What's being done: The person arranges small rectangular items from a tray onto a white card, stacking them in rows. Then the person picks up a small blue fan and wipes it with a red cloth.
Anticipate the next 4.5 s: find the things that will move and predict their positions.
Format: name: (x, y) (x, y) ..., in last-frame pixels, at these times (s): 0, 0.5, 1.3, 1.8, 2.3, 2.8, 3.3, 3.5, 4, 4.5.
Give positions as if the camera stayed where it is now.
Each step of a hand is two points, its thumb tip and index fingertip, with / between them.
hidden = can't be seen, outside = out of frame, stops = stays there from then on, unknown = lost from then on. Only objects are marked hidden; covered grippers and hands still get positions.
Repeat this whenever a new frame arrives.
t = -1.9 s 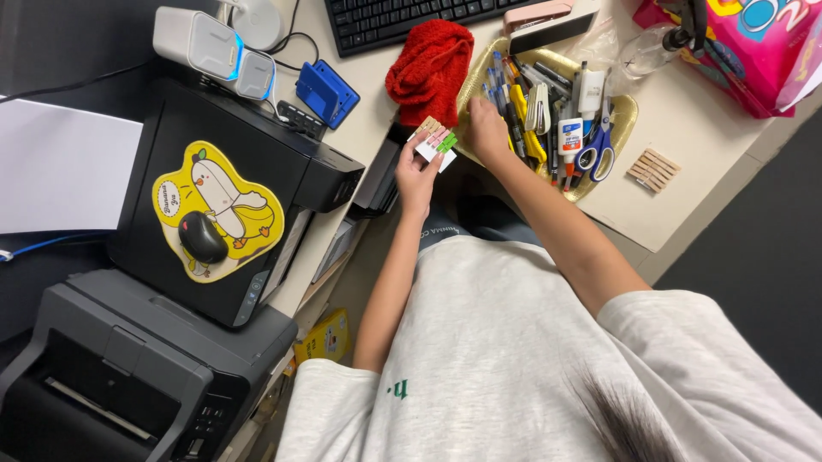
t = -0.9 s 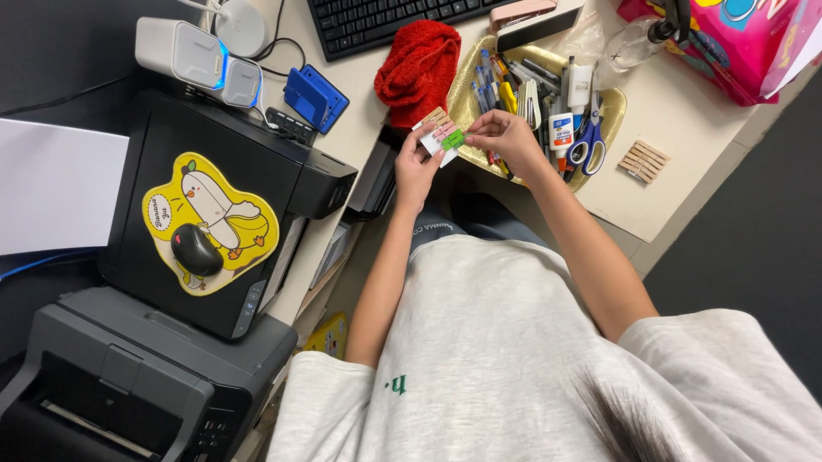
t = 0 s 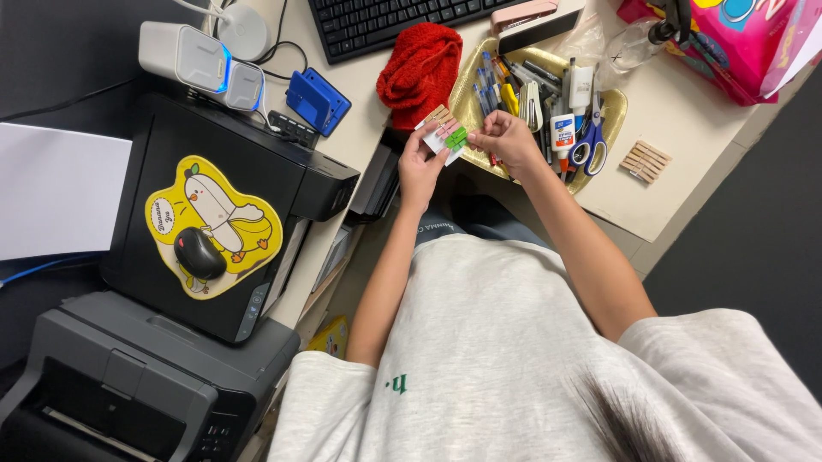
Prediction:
left hand: (448, 150)/(435, 124) (445, 148)/(432, 121) (454, 153)/(443, 124) (443, 144)/(434, 133) (437, 143)/(441, 131) (440, 141)/(442, 130) (436, 139)/(439, 126) (437, 138)/(439, 126) (437, 139)/(441, 128) (427, 139)/(419, 124)
right hand: (471, 135)/(486, 130) (468, 133)/(474, 125) (471, 129)/(480, 120) (477, 121)/(467, 120) (464, 128)/(461, 134) (464, 126)/(463, 134) (465, 126)/(460, 132) (469, 127)/(466, 130) (467, 131)/(467, 132) (457, 145)/(463, 137)

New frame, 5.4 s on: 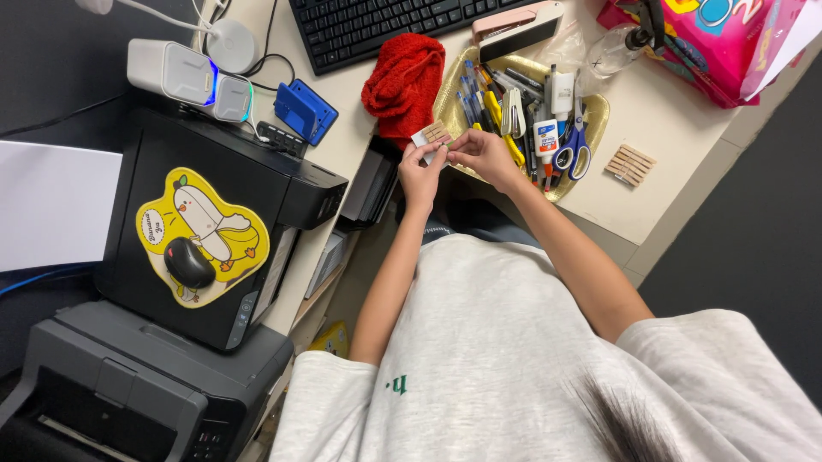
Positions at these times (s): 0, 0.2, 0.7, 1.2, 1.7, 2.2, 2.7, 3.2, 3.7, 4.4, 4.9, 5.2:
dark green mini clothespin: (448, 153) (448, 153) (448, 150) (449, 151) (473, 154) (466, 154) (466, 150) (465, 151) (464, 150) stops
left hand: (444, 148)/(441, 144) (444, 148)/(442, 144) (440, 143)/(438, 138) (444, 146)/(443, 139) (444, 156)/(442, 132) (451, 157)/(451, 134) stops
right hand: (450, 155)/(452, 150) (450, 157)/(453, 152) (457, 147)/(446, 156) (460, 143)/(452, 152) (482, 152)/(482, 156) (477, 153)/(478, 159) (476, 150)/(477, 157) (475, 150)/(478, 157) (472, 149)/(472, 155) stops

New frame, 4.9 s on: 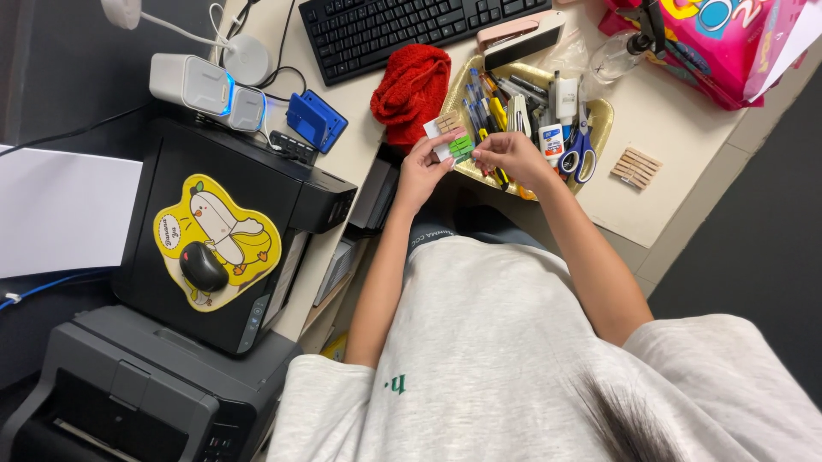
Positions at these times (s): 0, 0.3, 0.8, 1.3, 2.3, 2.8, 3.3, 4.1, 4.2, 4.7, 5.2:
white card with mini clothespins: (448, 139) (449, 140) (460, 168) (454, 170) (425, 149) (438, 141) (453, 124) (466, 123) (464, 120) (466, 106) (470, 106)
green mini clothespin: (462, 149) (463, 150) (472, 162) (454, 151) (425, 132) (436, 124) (448, 107) (466, 107) (464, 105) (459, 91) (463, 90)
dark green mini clothespin: (464, 155) (464, 157) (478, 162) (456, 146) (426, 127) (438, 119) (450, 102) (468, 102) (466, 99) (460, 85) (463, 83)
blue mini clothespin: hidden hidden hidden hidden hidden (464, 142) (475, 142) (473, 139) (477, 137) (484, 134) (486, 135)
left hand: (453, 162)/(455, 136) (456, 164)/(456, 138) (455, 162)/(433, 135) (454, 164)/(455, 150) (423, 130)/(426, 123) (435, 124)/(438, 114) (451, 129)/(445, 92) (470, 131)/(474, 129) (465, 125)/(472, 119) (462, 132)/(472, 101) (465, 131)/(474, 100)
right hand: (473, 154)/(473, 159) (476, 154)/(475, 159) (469, 161)/(460, 149) (479, 130)/(475, 129) (459, 146)/(456, 140) (465, 143)/(473, 141) (487, 144)/(487, 137) (472, 142)/(475, 136) (474, 141)/(476, 126) (497, 133)/(498, 127) (500, 134)/(499, 131)

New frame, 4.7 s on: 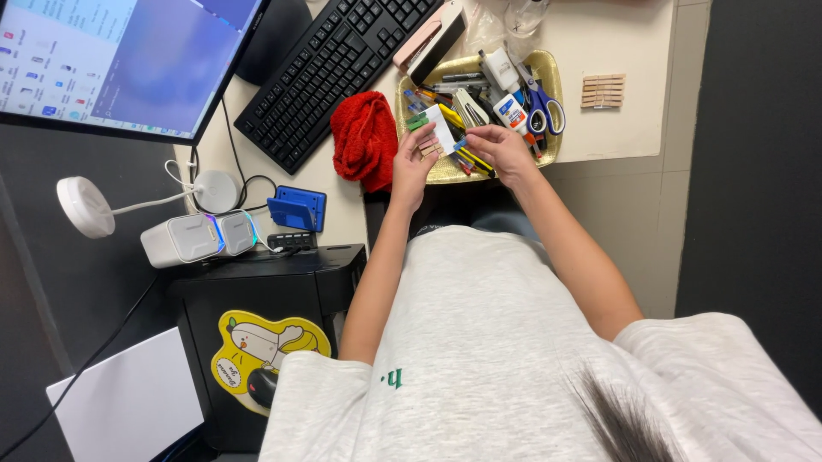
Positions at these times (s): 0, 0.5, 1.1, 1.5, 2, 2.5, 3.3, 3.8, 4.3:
white card with mini clothespins: (432, 132) (435, 130) (440, 129) (428, 131) (406, 141) (403, 149) (437, 152) (441, 143) (443, 142)
green mini clothespin: (419, 123) (421, 120) (425, 121) (412, 125) (389, 135) (387, 144) (428, 146) (434, 136) (436, 136)
dark green mini clothespin: (416, 118) (418, 115) (422, 116) (410, 120) (387, 130) (384, 139) (427, 140) (432, 131) (435, 131)
blue mini clothespin: (460, 144) (462, 143) (461, 144) (453, 143) (431, 148) (427, 157) (449, 174) hidden hidden
left hand: (440, 156)/(434, 125) (443, 153)/(436, 123) (448, 154)/(440, 123) (436, 154)/(426, 124) (417, 159)/(403, 133) (414, 167)/(400, 141) (444, 163)/(444, 157) (448, 157)/(447, 154) (456, 160)/(451, 149)
right hand: (471, 137)/(468, 131) (473, 135)/(471, 133) (473, 136)/(470, 134) (470, 138)/(468, 133) (456, 164)/(469, 156) (463, 155)/(465, 151) (456, 168)/(459, 167) (458, 158)/(455, 159) (457, 153)/(453, 146)

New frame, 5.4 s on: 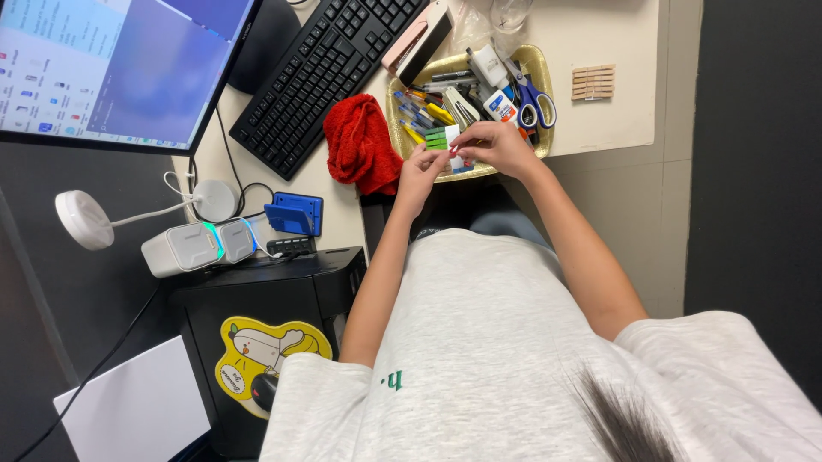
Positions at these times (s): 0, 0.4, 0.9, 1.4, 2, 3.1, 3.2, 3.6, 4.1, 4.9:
white card with mini clothespins: (444, 145) (442, 142) (430, 139) (433, 137) (426, 138) (424, 136) (417, 135) (406, 146) (397, 155) (419, 151)
green mini clothespin: (435, 135) (433, 133) (420, 128) (424, 126) (415, 127) (412, 124) (405, 126) (396, 138) (386, 148) (408, 140)
dark green mini clothespin: (434, 130) (432, 127) (419, 123) (422, 121) (414, 122) (411, 119) (403, 121) (393, 133) (383, 144) (405, 135)
blue mini clothespin: (462, 169) (461, 166) (452, 160) (455, 160) (448, 160) (446, 155) (439, 153) (432, 156) (421, 163) (441, 168)
red mini clothespin: (453, 150) (453, 149) (461, 143) (456, 153) (447, 154) (445, 150) (438, 148) (430, 151) (419, 158) (439, 163)
left hand: (445, 155)/(451, 154) (445, 153)/(450, 154) (436, 154)/(437, 137) (439, 156)/(438, 135) (433, 157)/(430, 135) (434, 152)/(427, 128) (430, 152)/(420, 130) (423, 157)/(409, 138) (412, 164)/(399, 148) (432, 168)/(421, 143)
right hand: (460, 153)/(454, 144) (460, 153)/(456, 142) (472, 146)/(472, 143) (465, 153)/(467, 149) (456, 154)/(459, 153) (456, 143)/(452, 148) (461, 142)/(456, 144) (455, 164)/(457, 154) (450, 162)/(451, 155) (459, 149)/(457, 141)

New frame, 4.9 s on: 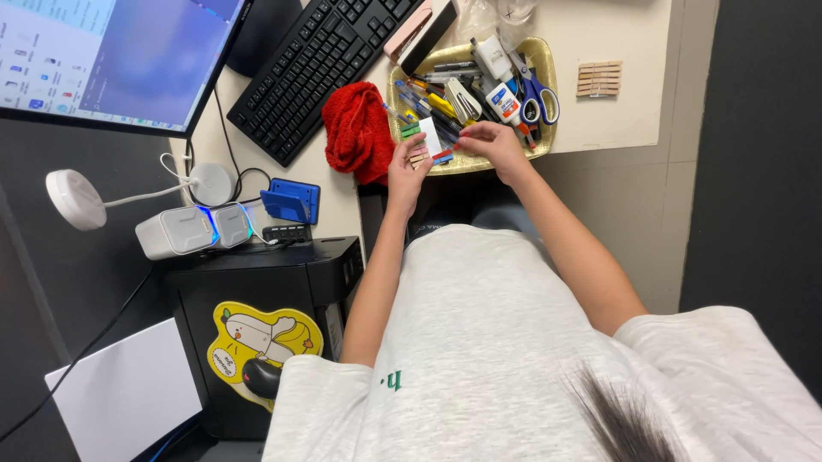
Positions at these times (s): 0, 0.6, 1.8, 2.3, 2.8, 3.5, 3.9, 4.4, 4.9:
white card with mini clothespins: (421, 142) (428, 138) (436, 134) (440, 134) (440, 134) (436, 136) (439, 141) (417, 141) (402, 150)
green mini clothespin: (411, 131) (418, 125) (427, 120) (431, 120) (432, 119) (426, 122) (430, 126) (405, 129) (391, 141)
dark green mini clothespin: (408, 126) (417, 119) (427, 115) (431, 114) (431, 114) (427, 117) (429, 121) (404, 124) (389, 136)
blue mini clothespin: (443, 160) (449, 158) (455, 156) (458, 156) (459, 156) (455, 157) (457, 161) (439, 157) (425, 160)
red mini clothespin: (442, 155) (448, 153) (455, 151) (458, 151) (457, 151) (454, 152) (456, 156) (436, 151) (423, 155)
red mini clothespin: (457, 145) (456, 143) (457, 145) (458, 146) (458, 145) (454, 147) (455, 150) (435, 145) (420, 152)
small white stapler: (462, 100) (462, 100) (462, 100) (462, 100) (462, 100) (462, 100) (462, 100) (456, 98) (422, 115)
left hand: (434, 161)/(424, 134) (439, 155)/(435, 133) (448, 154)/(442, 129) (450, 156)/(445, 127) (451, 155)/(446, 127) (448, 157)/(441, 129) (449, 160)/(440, 133) (429, 156)/(416, 136) (416, 162)/(403, 146)
right hand: (462, 142)/(460, 134) (467, 138)/(465, 134) (470, 143)/(473, 136) (468, 145)/(481, 134) (469, 144)/(484, 135) (463, 144)/(471, 136) (465, 146)/(471, 138) (452, 118)/(465, 94) (426, 143)/(427, 100)

